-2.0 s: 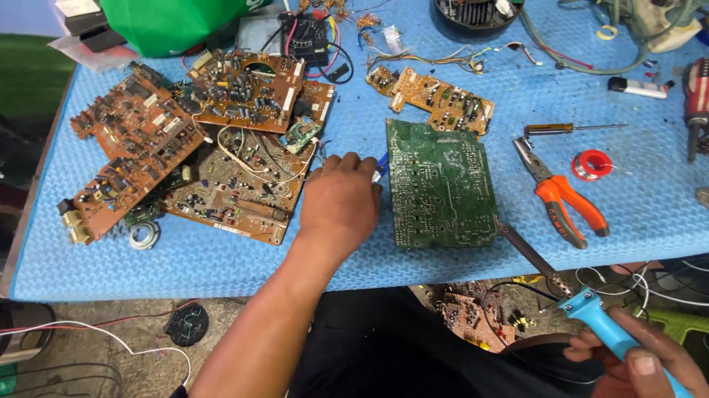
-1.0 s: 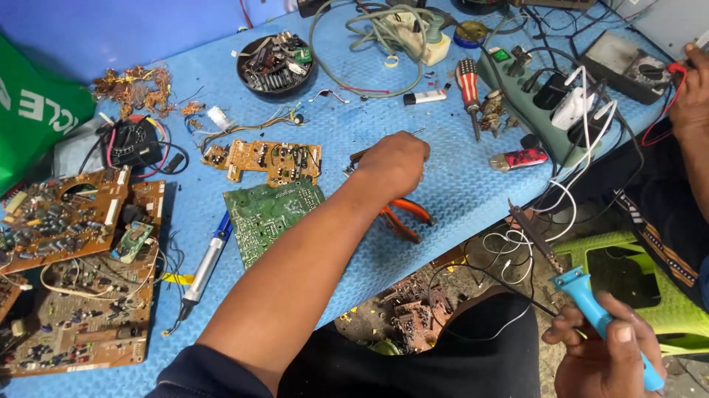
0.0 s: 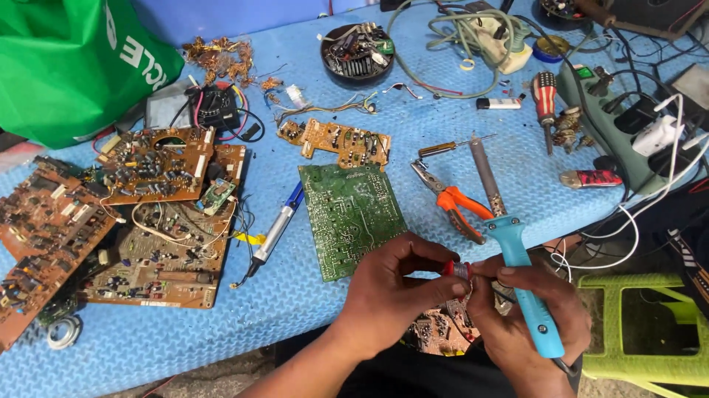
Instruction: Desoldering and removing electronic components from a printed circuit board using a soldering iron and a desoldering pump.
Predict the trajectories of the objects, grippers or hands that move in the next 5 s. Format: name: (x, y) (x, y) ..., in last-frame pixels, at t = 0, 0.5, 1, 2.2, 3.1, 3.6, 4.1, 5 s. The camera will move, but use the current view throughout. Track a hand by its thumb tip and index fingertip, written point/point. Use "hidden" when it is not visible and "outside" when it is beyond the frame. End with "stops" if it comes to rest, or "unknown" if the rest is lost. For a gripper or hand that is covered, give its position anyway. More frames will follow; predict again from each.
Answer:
blue soldering iron: (511, 243) (492, 237) (432, 234) (378, 244) (447, 184) (434, 238) (465, 312) (441, 311)
green circuit board: (352, 219) (352, 219) (352, 219) (340, 218) (358, 194) (362, 212) stops
red solder spool: (456, 275) (401, 252) (280, 309) (258, 223) stops
short piece of solder wire: hidden hidden (352, 283) (348, 267) (300, 217) (321, 240) (337, 257) (327, 252)
left hand: (462, 286)/(448, 263) (406, 267)/(402, 230) (249, 299)/(286, 288) (335, 269)/(338, 266) (276, 228)/(287, 233) (319, 278)/(324, 260) (325, 271)/(317, 269) (318, 254)/(322, 249)
right hand: (478, 279)/(505, 276) (470, 286)/(477, 267) (421, 282)/(430, 254) (369, 273)/(367, 263) (418, 207)/(442, 204) (413, 268)/(429, 258) (484, 334)/(475, 301) (452, 325)/(445, 295)

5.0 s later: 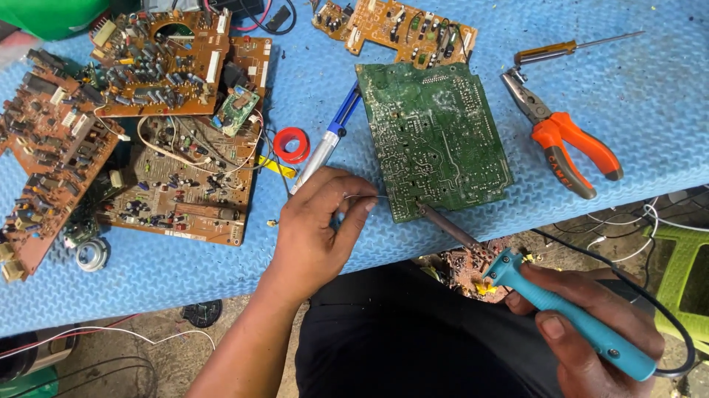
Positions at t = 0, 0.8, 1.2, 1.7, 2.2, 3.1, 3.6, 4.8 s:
blue soldering iron: (527, 287) (525, 289) (524, 291) (523, 289) (522, 291) (520, 292) (513, 294) (558, 282)
short piece of solder wire: (379, 197) (388, 200) (388, 201) (392, 200) stops
left hand: (368, 199)/(372, 192) (377, 205)/(378, 201) stops
right hand: (545, 312)/(533, 266) (531, 305)/(526, 265) (530, 309)/(522, 266) (530, 309)/(520, 264) (527, 316)/(513, 265) (522, 326)/(507, 275) (512, 329)/(499, 280) (568, 296)/(562, 253)

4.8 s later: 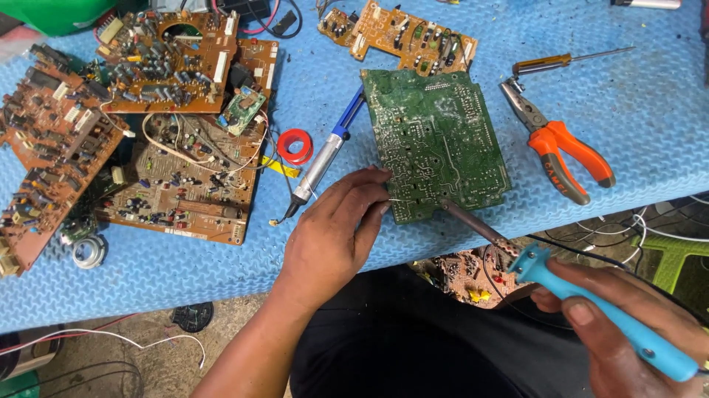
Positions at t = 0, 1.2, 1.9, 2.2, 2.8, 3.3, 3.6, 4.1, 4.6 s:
blue soldering iron: (556, 283) (536, 284) (534, 288) (534, 291) (532, 292) (534, 285) (547, 269) (523, 265) (523, 265)
short piece of solder wire: (399, 200) (411, 194) (412, 194) (412, 194) (412, 194) (405, 185) stops
left hand: (383, 207)/(386, 199) (396, 191)/(399, 186) (398, 192)/(401, 186) (399, 193)/(398, 190) (400, 191)/(400, 186) (391, 184)/(394, 177) (394, 182)/(397, 176) stops
right hand: (566, 297)/(559, 256) (544, 303)/(534, 264) (541, 305)/(538, 269) (533, 312)/(523, 266) (533, 313)/(523, 269) (539, 304)/(525, 261) (555, 284)/(545, 245) (533, 280)/(526, 244) (529, 283)/(524, 246)

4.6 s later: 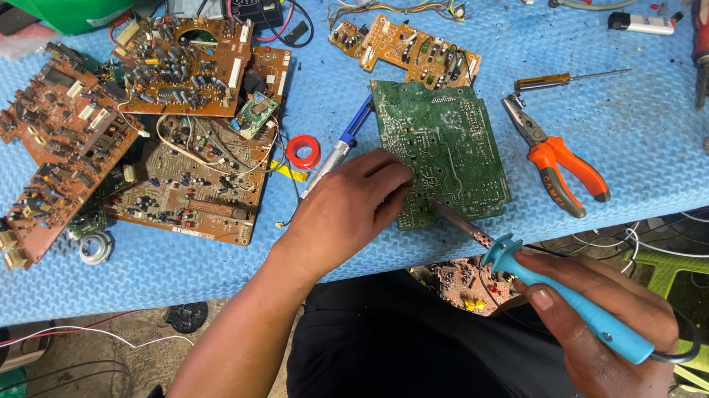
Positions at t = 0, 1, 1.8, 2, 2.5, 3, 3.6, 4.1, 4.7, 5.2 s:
blue soldering iron: (525, 272) (531, 269) (536, 274) (523, 271) (527, 263) (524, 263) (526, 263) (534, 260) (582, 228) (516, 178)
short piece of solder wire: (418, 191) (421, 192) (416, 189) (413, 193) (413, 193) (411, 194) (415, 195) (415, 186) (386, 161) (376, 158)
left hand: (406, 188)/(406, 184) (410, 190)/(411, 181) (401, 189)/(405, 184) (401, 191)/(404, 185) (401, 191)/(401, 189) (404, 190)/(404, 186) (406, 191)/(409, 188) (405, 183)/(404, 181) (369, 175)/(380, 164) (359, 170)/(375, 172)
right hand: (530, 289)/(526, 254) (532, 296)/(524, 256) (537, 292)/(534, 255) (527, 289)/(520, 254) (532, 277)/(522, 241) (527, 276)/(516, 244) (527, 277)/(515, 242) (542, 271)/(532, 237) (602, 268)/(607, 224) (468, 230)/(500, 188)

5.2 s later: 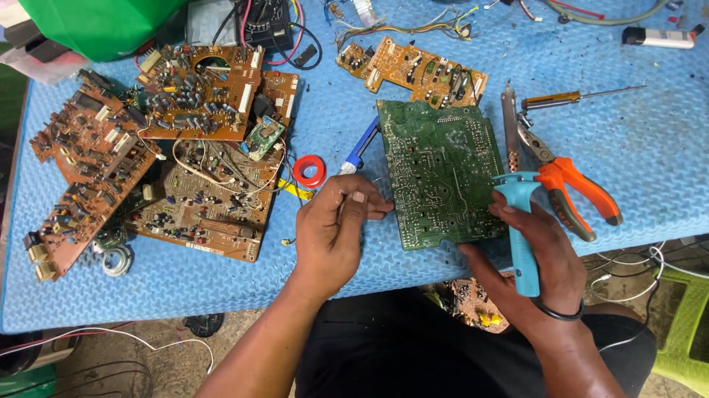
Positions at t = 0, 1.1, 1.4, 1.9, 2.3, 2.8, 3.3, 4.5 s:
blue soldering iron: (518, 201) outside (662, 150) (579, 205) (542, 213) (578, 213) (673, 151) (603, 195)
green circuit board: (443, 174) (492, 124) (491, 142) (470, 172) (461, 178) (477, 175) (498, 157) (496, 155)
short piece of solder wire: (374, 182) (368, 188) (367, 184) (369, 187) (397, 203) (393, 221) hidden (326, 192)
left hand: (357, 194)/(374, 196) (357, 198)/(355, 180) (357, 194)/(363, 182) (361, 194)/(361, 189) (386, 209)/(392, 200) (374, 222)/(383, 219) (414, 197)/(407, 191) (464, 185)/(448, 165)
right hand: (470, 252)/(501, 212) (590, 154)/(705, 122) (563, 192)/(667, 165) (499, 250)/(563, 227) (477, 259)/(527, 238) (505, 241)/(562, 230) (575, 189)/(684, 173) (537, 228)/(614, 199)

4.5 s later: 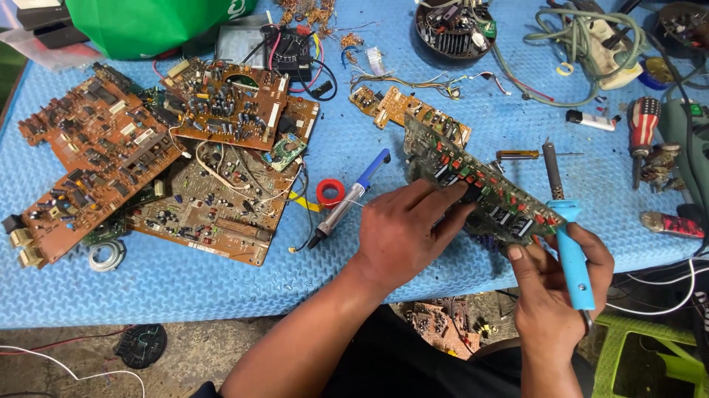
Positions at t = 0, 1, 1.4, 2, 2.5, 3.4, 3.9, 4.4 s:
blue soldering iron: (567, 228) (556, 242) (555, 244) (556, 242) (546, 247) (524, 266) (513, 281) (470, 284)
green circuit board: (487, 190) (487, 190) (486, 190) (482, 193) (458, 219) (437, 237) (432, 233) (436, 230)
left hand: (473, 207)/(463, 189) (454, 197)/(455, 184) (452, 197)/(450, 190) (470, 210)/(448, 194) (448, 236)/(423, 219) (421, 259)/(395, 245) (404, 256)/(394, 237) (386, 254)/(379, 241)
right hand: (516, 252)/(575, 232) (519, 252)/(566, 240) (518, 252)/(566, 241) (517, 255)/(564, 243) (510, 268)/(556, 257) (496, 289)/(531, 275) (489, 295)/(512, 293) (456, 303)/(466, 292)

